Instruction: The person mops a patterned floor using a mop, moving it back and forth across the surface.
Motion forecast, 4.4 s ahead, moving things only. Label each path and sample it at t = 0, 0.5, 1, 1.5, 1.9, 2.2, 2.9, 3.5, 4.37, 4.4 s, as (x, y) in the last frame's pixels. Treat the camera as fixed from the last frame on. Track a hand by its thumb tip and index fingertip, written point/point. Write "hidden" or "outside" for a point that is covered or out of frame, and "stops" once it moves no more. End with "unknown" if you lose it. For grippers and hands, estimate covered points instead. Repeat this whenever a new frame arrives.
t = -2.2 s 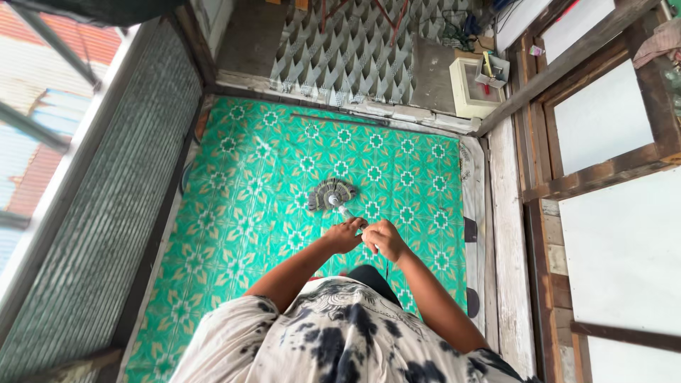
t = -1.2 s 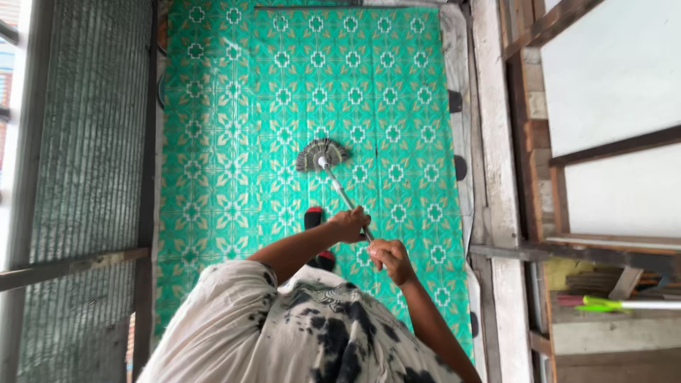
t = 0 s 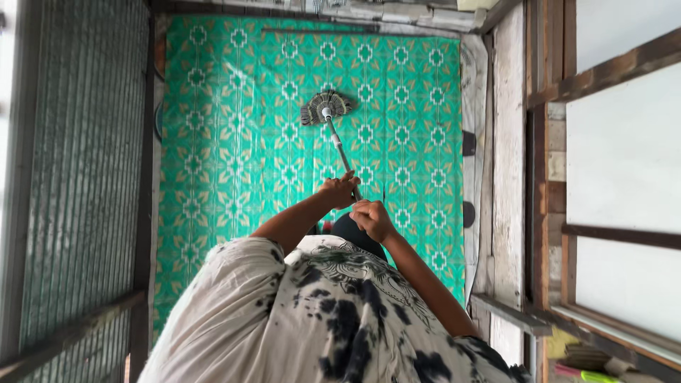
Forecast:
grey string mop with metal handle: (328, 116) (325, 25) outside outside (307, 73) (314, 129) (368, 183) (338, 98) (302, 139) (302, 145)
left hand: (357, 197)/(357, 179) (353, 117)/(353, 98) (364, 42)/(361, 30) (374, 42)/(367, 34) (357, 108)/(350, 96) (364, 182)/(361, 174) (370, 289)/(366, 280) (358, 184)/(355, 172) (349, 159)/(345, 153) (350, 161)/(346, 155)
right hand: (351, 213)/(362, 224) (347, 104)/(357, 117) (364, 17)/(368, 27) outside (355, 69)/(364, 86) (367, 163)/(369, 176) (397, 303)/(387, 300) (361, 185)/(363, 194) (351, 153)/(364, 155) (352, 152)/(363, 155)

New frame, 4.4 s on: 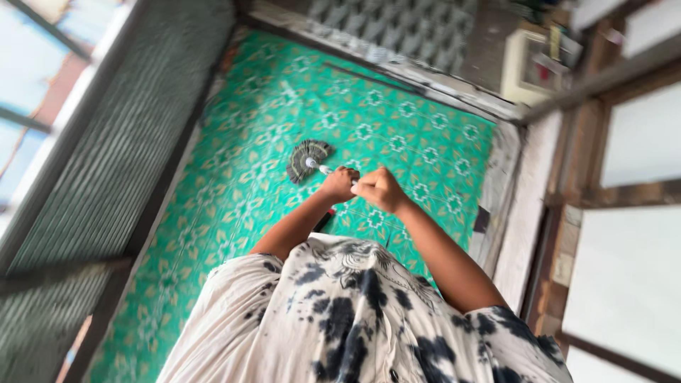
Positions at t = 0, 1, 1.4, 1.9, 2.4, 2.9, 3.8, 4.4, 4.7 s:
grey string mop with metal handle: (314, 164) (198, 339) (167, 364) (172, 333) (272, 263) (362, 167) (359, 75) (358, 84) (357, 106)
left hand: (360, 189)/(358, 181) (273, 282)/(266, 284) (207, 346)/(201, 334) (224, 325)/(217, 313) (319, 262)/(310, 243) (392, 243)/(398, 223) (377, 142)/(382, 117) (360, 147)/(364, 138) (357, 175)/(362, 166)
right hand: (354, 188)/(366, 193) (245, 307)/(262, 312) outside outside (316, 295)/(320, 297) (393, 266)/(398, 268) (376, 137)/(386, 128) (390, 170)/(398, 156) (398, 198)/(400, 181)

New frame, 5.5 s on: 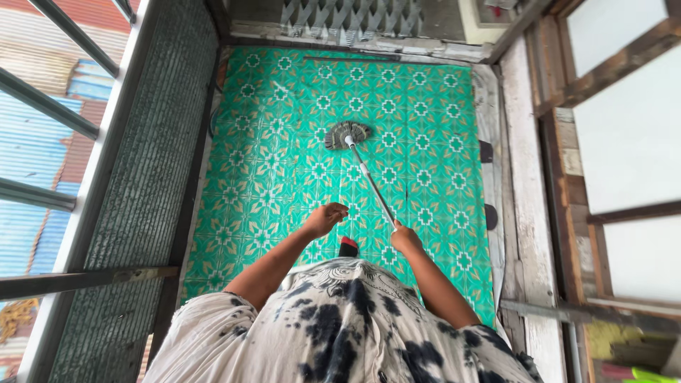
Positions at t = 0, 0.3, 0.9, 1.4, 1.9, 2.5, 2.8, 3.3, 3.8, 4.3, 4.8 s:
grey string mop with metal handle: (351, 144) (356, 206) (351, 331) outside outside (374, 328) (377, 273) (386, 152) (376, 89) (378, 124) (366, 219)
left hand: (341, 214)/(346, 210) (330, 290)/(336, 285) outside outside outside outside (325, 365)/(333, 357) (326, 247)/(330, 243) (335, 180)/(337, 177) (324, 200)/(326, 198) (322, 309)/(323, 303)
right hand: (395, 232)/(396, 217) (390, 309)/(396, 290) outside outside outside outside outside/(413, 363) (410, 256)/(416, 240) (403, 167)/(404, 153) (411, 203)/(410, 186) (403, 332)/(404, 304)

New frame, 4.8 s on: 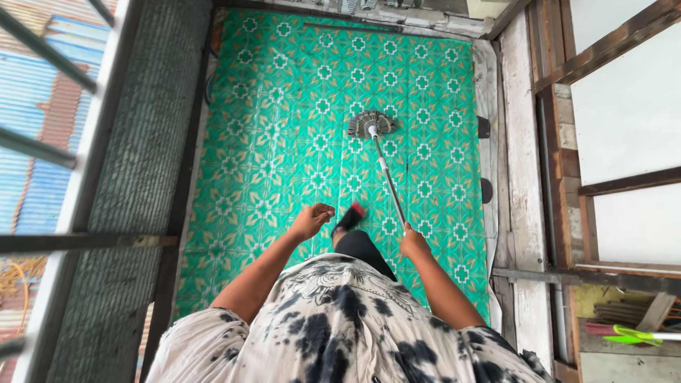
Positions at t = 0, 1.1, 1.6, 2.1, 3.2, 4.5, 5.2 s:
grey string mop with metal handle: (373, 134) (358, 317) (360, 317) (369, 234) (377, 22) (367, 120) (345, 245)
left hand: (330, 214)/(331, 211) outside outside/(343, 382) (351, 314)/(353, 308) (353, 100)/(355, 100) (331, 191)/(336, 191) (342, 328)/(346, 324)
right hand: (407, 240)/(408, 218) outside outside (418, 361)/(414, 331) (412, 118)/(410, 104) (401, 223)/(402, 203) outside/(382, 372)

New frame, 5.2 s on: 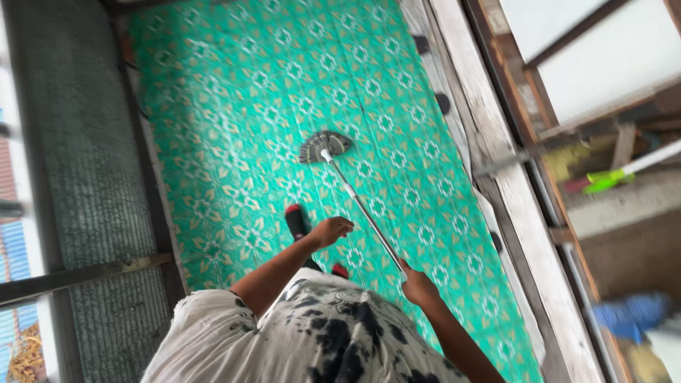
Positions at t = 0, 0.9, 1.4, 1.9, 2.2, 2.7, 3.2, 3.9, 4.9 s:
grey string mop with metal handle: (328, 159) (323, 122) (308, 35) outside outside outside outside (312, 73) (332, 156)
left hand: (351, 229)/(353, 226) (336, 184)/(338, 182) (298, 110)/(300, 110) (264, 34)/(267, 38) outside/(261, 2) outside (265, 22)/(267, 26) (304, 155)/(306, 154) (357, 233)/(357, 230)
right hand: (407, 284)/(401, 257) (394, 224)/(389, 202) (369, 112)/(363, 98) (343, 30)/(338, 20) outside outside (340, 18)/(334, 7) (385, 154)/(377, 136) (420, 257)/(407, 235)

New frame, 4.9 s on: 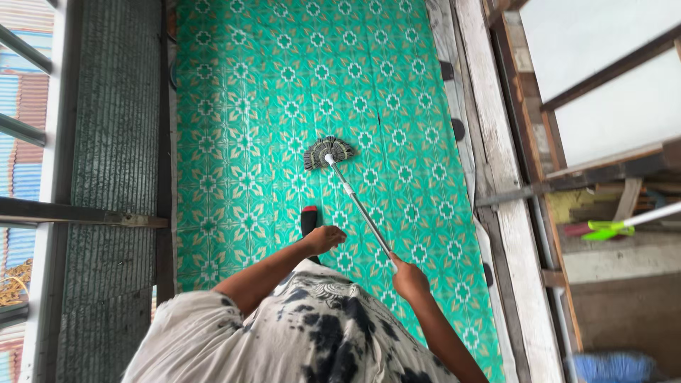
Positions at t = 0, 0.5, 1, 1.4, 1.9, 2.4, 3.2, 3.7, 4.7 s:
grey string mop with metal handle: (331, 162) (322, 99) (313, 10) outside outside outside (313, 73) (309, 113) (305, 60)
left hand: (343, 240)/(344, 238) (321, 174)/(323, 174) (302, 89)/(304, 92) (294, 24)/(296, 30) outside (295, 5)/(297, 10) (329, 151)/(331, 148) (345, 227)/(362, 214) (353, 138)/(353, 129)
right hand: (400, 274)/(391, 251) (387, 194)/(376, 174) (370, 96)/(363, 82) (364, 30)/(356, 18) outside (356, 7)/outside (364, 174)/(366, 157) (354, 232)/(363, 209) (353, 123)/(354, 112)

